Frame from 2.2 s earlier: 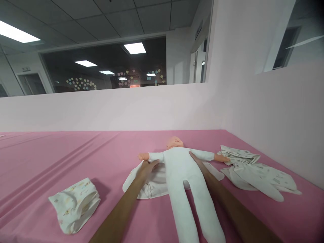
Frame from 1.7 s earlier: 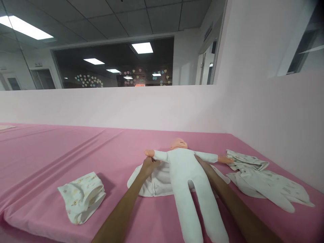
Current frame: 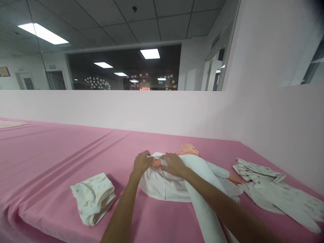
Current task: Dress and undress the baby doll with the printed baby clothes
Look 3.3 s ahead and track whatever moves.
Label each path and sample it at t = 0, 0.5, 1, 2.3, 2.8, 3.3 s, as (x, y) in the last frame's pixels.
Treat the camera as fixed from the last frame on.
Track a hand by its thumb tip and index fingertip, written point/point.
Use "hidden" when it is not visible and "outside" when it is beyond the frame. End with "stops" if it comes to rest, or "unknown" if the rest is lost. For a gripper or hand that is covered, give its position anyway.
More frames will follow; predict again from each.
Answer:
printed long-sleeve baby shirt: (165, 184) (164, 186) (165, 187) (174, 177) (169, 173) (175, 165)
left hand: (152, 158)/(152, 160) (157, 163)/(156, 167) (159, 169)/(156, 168) (183, 150)/(181, 148) (181, 172)/(186, 167) (184, 184)/(188, 181)

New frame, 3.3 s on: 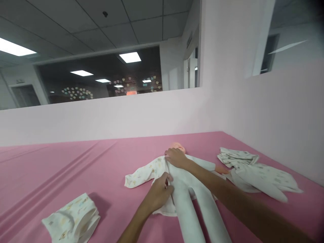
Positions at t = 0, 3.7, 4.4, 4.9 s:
baby doll with white cloth body: (186, 178) hidden (181, 186) (181, 186)
printed long-sleeve baby shirt: (161, 170) (207, 181) (199, 182) (175, 183)
right hand: (170, 157)/(169, 158) (207, 175)/(200, 163) (204, 189)/(214, 196) (186, 182)/(189, 187)

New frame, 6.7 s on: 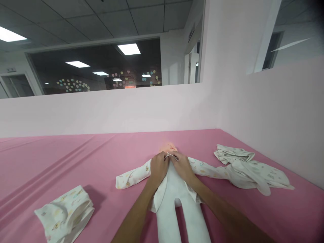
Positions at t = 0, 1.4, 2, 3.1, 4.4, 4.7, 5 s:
printed long-sleeve baby shirt: (165, 181) (163, 180) (169, 169) (172, 166) (168, 175) (168, 175) (172, 167)
left hand: (166, 157)/(168, 161) (166, 157)/(168, 160) (160, 168)/(161, 171) (169, 169)/(171, 171) (169, 164)/(166, 171) (168, 168)/(170, 166) (167, 186)/(166, 190)
right hand: (171, 156)/(166, 156) (172, 165)/(165, 159) (179, 163)/(175, 164) (178, 166)/(173, 166) (176, 179)/(170, 164) (176, 180)/(169, 167) (189, 190)/(182, 185)

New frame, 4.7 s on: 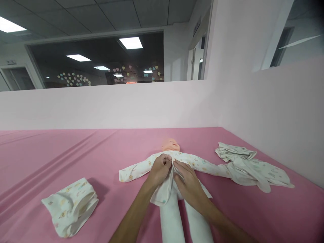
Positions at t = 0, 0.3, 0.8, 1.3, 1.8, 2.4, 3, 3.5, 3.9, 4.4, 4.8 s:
printed long-sleeve baby shirt: (171, 170) (175, 163) (175, 161) (174, 163) (174, 164) (174, 164) (174, 165) (175, 164) (175, 165) (176, 172) (176, 167)
left hand: (170, 163)/(172, 162) (169, 181)/(168, 185) (166, 177)/(170, 179) (173, 180)/(178, 181) (173, 181)/(177, 183) (175, 178)/(179, 180) (174, 178)/(173, 175) (175, 180)/(173, 179) (175, 180)/(174, 183) (158, 203)/(159, 199) (152, 180)/(155, 187)
right hand: (178, 175)/(171, 163) (191, 185)/(184, 181) (191, 180)/(187, 181) (186, 177)/(181, 174) (183, 185)/(176, 179) (181, 189)/(173, 178) (182, 192)/(177, 176) (181, 192)/(177, 180) (183, 193)/(177, 182) (207, 201)/(199, 191) (200, 172)/(200, 179)

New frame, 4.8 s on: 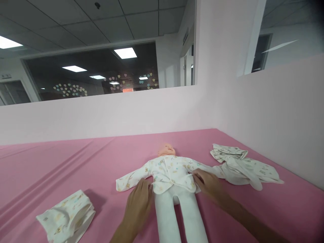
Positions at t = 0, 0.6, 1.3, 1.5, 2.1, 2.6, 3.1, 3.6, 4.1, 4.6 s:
printed long-sleeve baby shirt: (171, 172) (168, 162) (168, 162) (169, 162) (169, 163) (167, 165) stops
printed baby pants: (67, 217) (67, 217) (67, 217) (67, 217) (67, 217) (64, 219) (128, 197) (152, 197) (159, 197) (151, 233)
left hand: (149, 187)/(152, 194) (148, 172)/(148, 173) (147, 180)/(148, 161) (145, 176)/(150, 161) (147, 176)/(149, 168) (64, 232)/(69, 223) (120, 209)/(126, 199) (131, 184)/(122, 165) (126, 152)/(131, 147) (153, 139)/(152, 154)
right hand: (195, 175)/(195, 182) (189, 169)/(192, 174) (191, 174)/(192, 179) (190, 171)/(188, 174) (193, 168)/(193, 170) (189, 177)/(187, 177) unknown

